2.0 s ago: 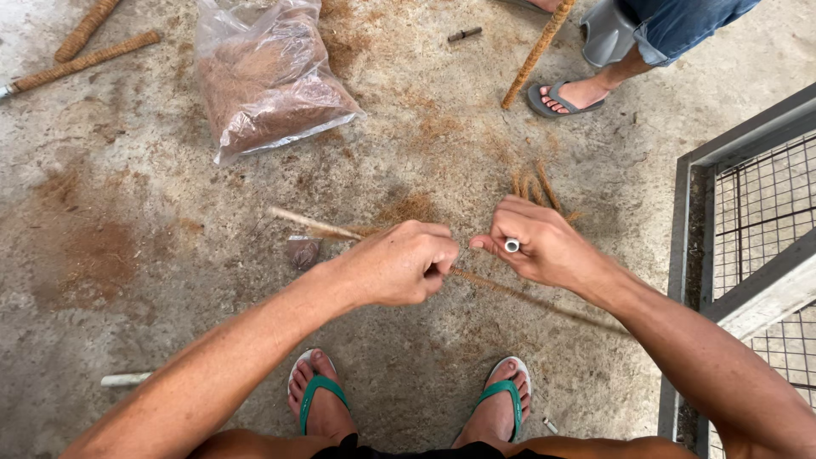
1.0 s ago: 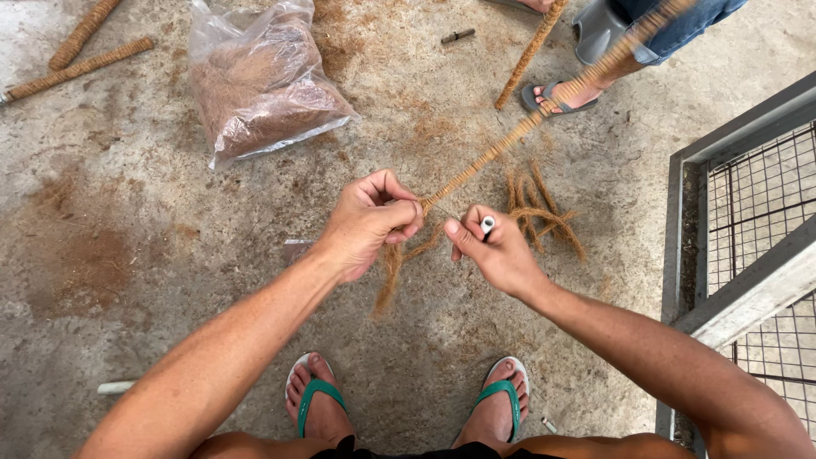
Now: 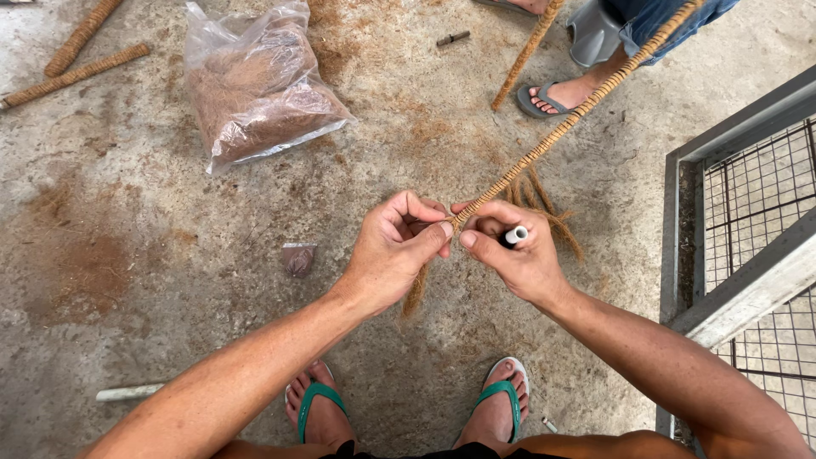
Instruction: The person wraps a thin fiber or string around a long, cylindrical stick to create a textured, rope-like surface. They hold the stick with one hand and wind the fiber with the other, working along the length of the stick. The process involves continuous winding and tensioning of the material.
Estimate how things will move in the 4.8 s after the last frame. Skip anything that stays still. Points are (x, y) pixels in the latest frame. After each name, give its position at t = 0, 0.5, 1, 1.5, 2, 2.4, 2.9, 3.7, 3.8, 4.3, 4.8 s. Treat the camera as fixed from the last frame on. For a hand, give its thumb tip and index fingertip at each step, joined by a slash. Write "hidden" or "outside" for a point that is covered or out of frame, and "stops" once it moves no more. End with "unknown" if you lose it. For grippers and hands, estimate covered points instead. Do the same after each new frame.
long thin stick wrapped in coir fiber: (533, 156) (549, 169) (527, 164) (541, 178) (550, 179) (570, 185) (577, 187) (598, 209) (600, 205) (599, 182) (586, 176)
small white tube spool of black thread: (514, 236) (522, 245) (512, 252) (513, 262) (520, 265) (530, 275) (538, 272) (542, 274) (542, 280) (536, 266) (547, 261)
left hand: (448, 229)/(441, 225) (448, 242)/(450, 238) (448, 261)/(456, 244) (448, 285)/(446, 257) (442, 270)/(438, 281) (452, 277)/(456, 294) (467, 287)/(480, 306) (470, 282)/(465, 295) (471, 284)/(465, 290) (469, 263)/(467, 286) (469, 257)/(470, 267)
right hand: (462, 237)/(456, 215) (470, 244)/(461, 229) (466, 260)/(456, 249) (466, 267)/(460, 259) (471, 273)/(462, 262) (479, 287)/(472, 277) (482, 282)/(476, 278) (487, 279)/(483, 263) (485, 277)/(485, 271) (484, 258)/(480, 244) (492, 251)/(486, 237)

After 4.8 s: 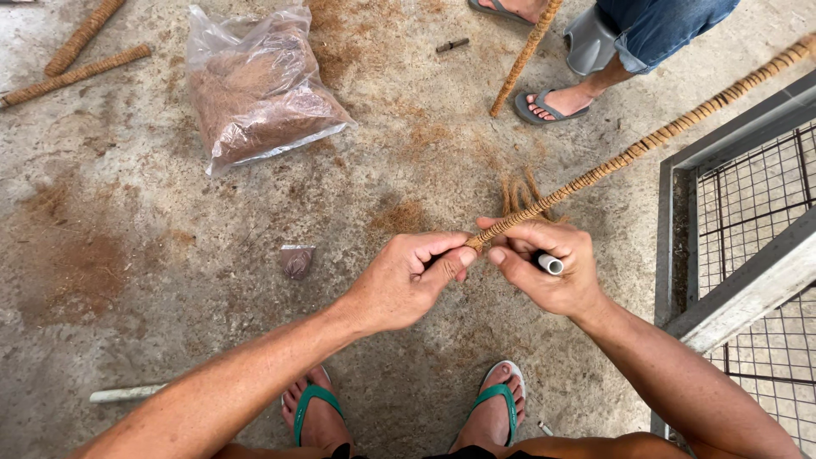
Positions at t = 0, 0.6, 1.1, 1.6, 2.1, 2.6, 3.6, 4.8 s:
long thin stick wrapped in coir fiber: (587, 180) (589, 198) (594, 192) (592, 197) (578, 163) (594, 172) (655, 178) (542, 151)
small white tube spool of black thread: (548, 263) (538, 251) (544, 251) (547, 255) (553, 239) (544, 236) (608, 246) (545, 292)
left hand: (471, 258)/(472, 269) (467, 241)/(474, 210) (469, 234)/(481, 243) (478, 260)/(484, 260) (467, 233)/(466, 221) (472, 230)/(473, 209) (537, 236)/(542, 230) (490, 222)/(488, 213)
right hand: (494, 253)/(488, 238) (485, 234)/(484, 217) (489, 255)/(480, 243) (491, 256)/(486, 251) (495, 230)/(490, 193) (487, 222)/(482, 208) (551, 237)/(546, 228) (510, 264)/(539, 274)

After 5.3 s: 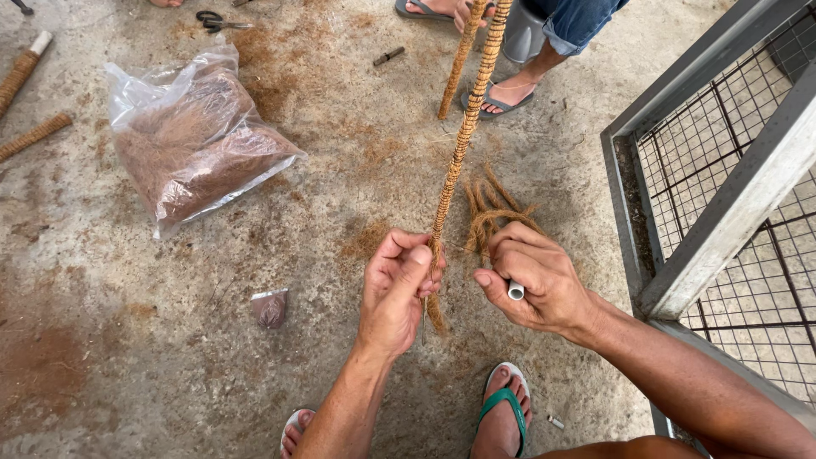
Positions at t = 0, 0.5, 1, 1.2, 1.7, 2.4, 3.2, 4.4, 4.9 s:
long thin stick wrapped in coir fiber: (456, 159) (464, 171) (490, 274) (468, 302) (480, 263) (475, 199) (482, 321) (446, 291) (509, 311)
small white tube spool of black thread: (516, 291) (483, 313) (479, 314) (483, 278) (447, 255) (450, 308) (472, 262) (463, 316) (457, 268)
left hand: (422, 253)/(426, 246) (433, 244)/(425, 243) (438, 273)/(452, 273) (437, 299)/(433, 307) (399, 289)/(395, 284) (423, 259)/(421, 258) (428, 314)/(421, 312) (436, 298)/(436, 296) (408, 306)/(404, 300)
right hand: (473, 275)/(510, 284) (455, 296)/(491, 300) (474, 285)/(479, 293) (462, 288)/(488, 277) (419, 278)/(448, 278) (439, 304)/(453, 295) (449, 282)/(481, 270) (462, 297)/(460, 299) (429, 289)/(460, 284)

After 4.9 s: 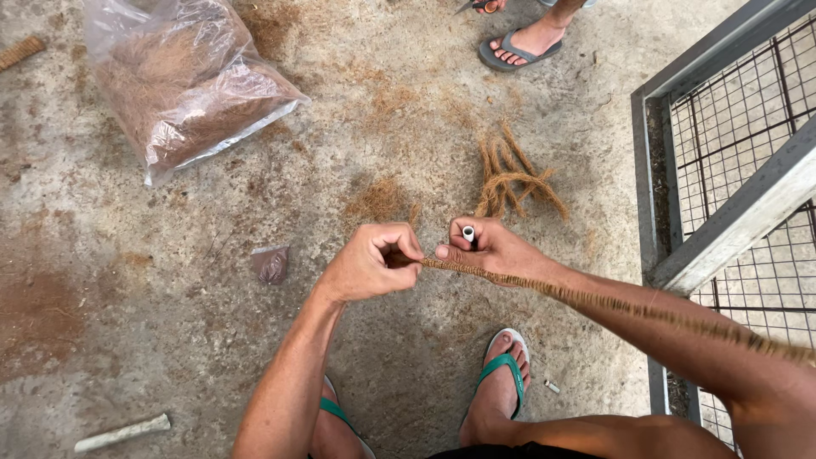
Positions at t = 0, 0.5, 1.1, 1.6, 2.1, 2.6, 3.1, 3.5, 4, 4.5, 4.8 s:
long thin stick wrapped in coir fiber: (523, 283) (471, 143) (502, 236) (470, 304) (480, 320) (449, 153) (463, 152) (470, 155) (492, 163) (490, 158) (483, 160)
small white tube spool of black thread: (469, 235) (470, 255) (466, 286) (450, 257) (442, 262) (469, 225) (485, 231) (500, 234) (520, 235) stops
left hand: (416, 272)/(411, 266) (427, 218)/(423, 214) (437, 262)/(443, 257) (412, 291)/(404, 286) (398, 296)/(392, 293) (425, 243)/(419, 243) (442, 243)/(438, 234) (437, 233)/(448, 234) (455, 246)/(478, 251) (457, 246)/(482, 254) (462, 246)/(482, 249)
right hand: (439, 255)/(471, 252) (440, 261)/(468, 262) (470, 268)/(475, 267) (427, 281)/(456, 264) (418, 288)/(448, 279) (439, 232)/(462, 237) (452, 239)/(447, 242) (465, 240)/(457, 235) (478, 247)/(470, 249) (483, 240)/(472, 234) (480, 237)/(469, 229)

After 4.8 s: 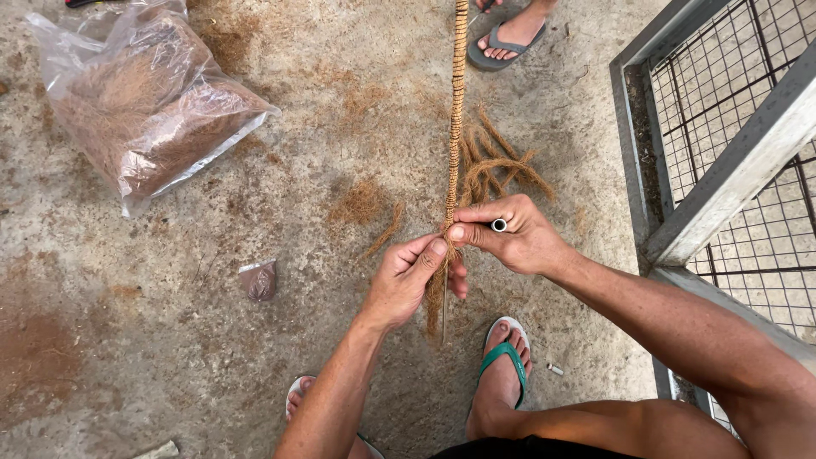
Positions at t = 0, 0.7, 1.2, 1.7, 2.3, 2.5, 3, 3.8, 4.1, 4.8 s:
long thin stick wrapped in coir fiber: (454, 153) (456, 148) (426, 148) (442, 152) (514, 236) (463, 262) (475, 291) (425, 154) (427, 145) (458, 136)
small white tube spool of black thread: (498, 226) (495, 228) (497, 249) (476, 281) (476, 290) (481, 255) (453, 245) (457, 222) (466, 229) (506, 214)
left hand: (441, 245)/(463, 244) (437, 242)/(456, 245) (421, 232)/(438, 243) (426, 232)/(439, 239) (432, 259)/(444, 246) (427, 275)/(440, 262) (396, 274)/(415, 263) (411, 231)/(427, 226) (418, 228)/(431, 214) (427, 228)/(436, 221)
right hand: (458, 233)/(448, 225) (460, 229)/(450, 212) (461, 244)/(493, 256) (448, 267)/(477, 273) (473, 280)/(485, 273) (461, 270)/(482, 257) (427, 266)/(456, 263) (426, 238)/(450, 239) (428, 233)/(423, 212) (460, 221)/(451, 210)

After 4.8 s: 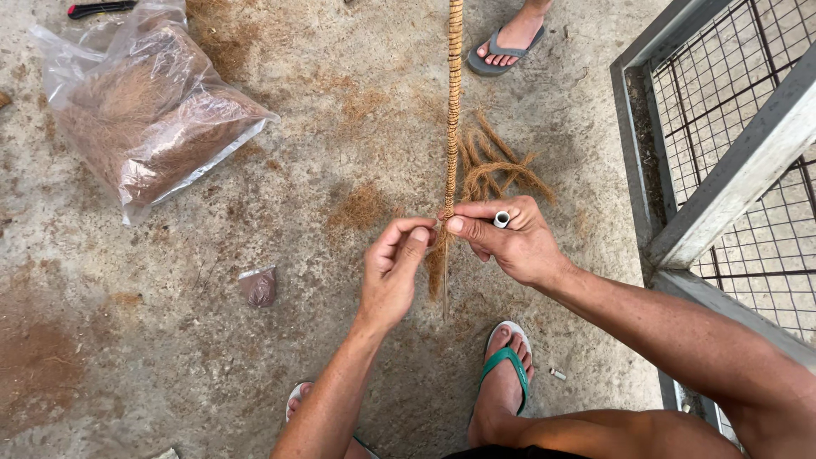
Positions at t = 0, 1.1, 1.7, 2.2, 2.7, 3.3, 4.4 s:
long thin stick wrapped in coir fiber: (453, 143) (441, 155) (453, 149) (448, 154) (470, 167) (559, 226) (481, 170)
small white tube spool of black thread: (501, 219) (492, 227) (493, 220) (496, 232) (508, 248) stops
left hand: (423, 234)/(433, 227) (439, 242)/(451, 226) (432, 236)/(447, 229) (424, 232)/(438, 225) (426, 242)/(432, 241) (467, 292)/(464, 298) (432, 248)/(436, 245)
right hand: (456, 226)/(447, 216) (448, 234)/(438, 221) (468, 218)/(474, 228) (462, 229)/(473, 238) (459, 237)/(454, 223) (470, 276)/(456, 252) (464, 247)/(457, 235)

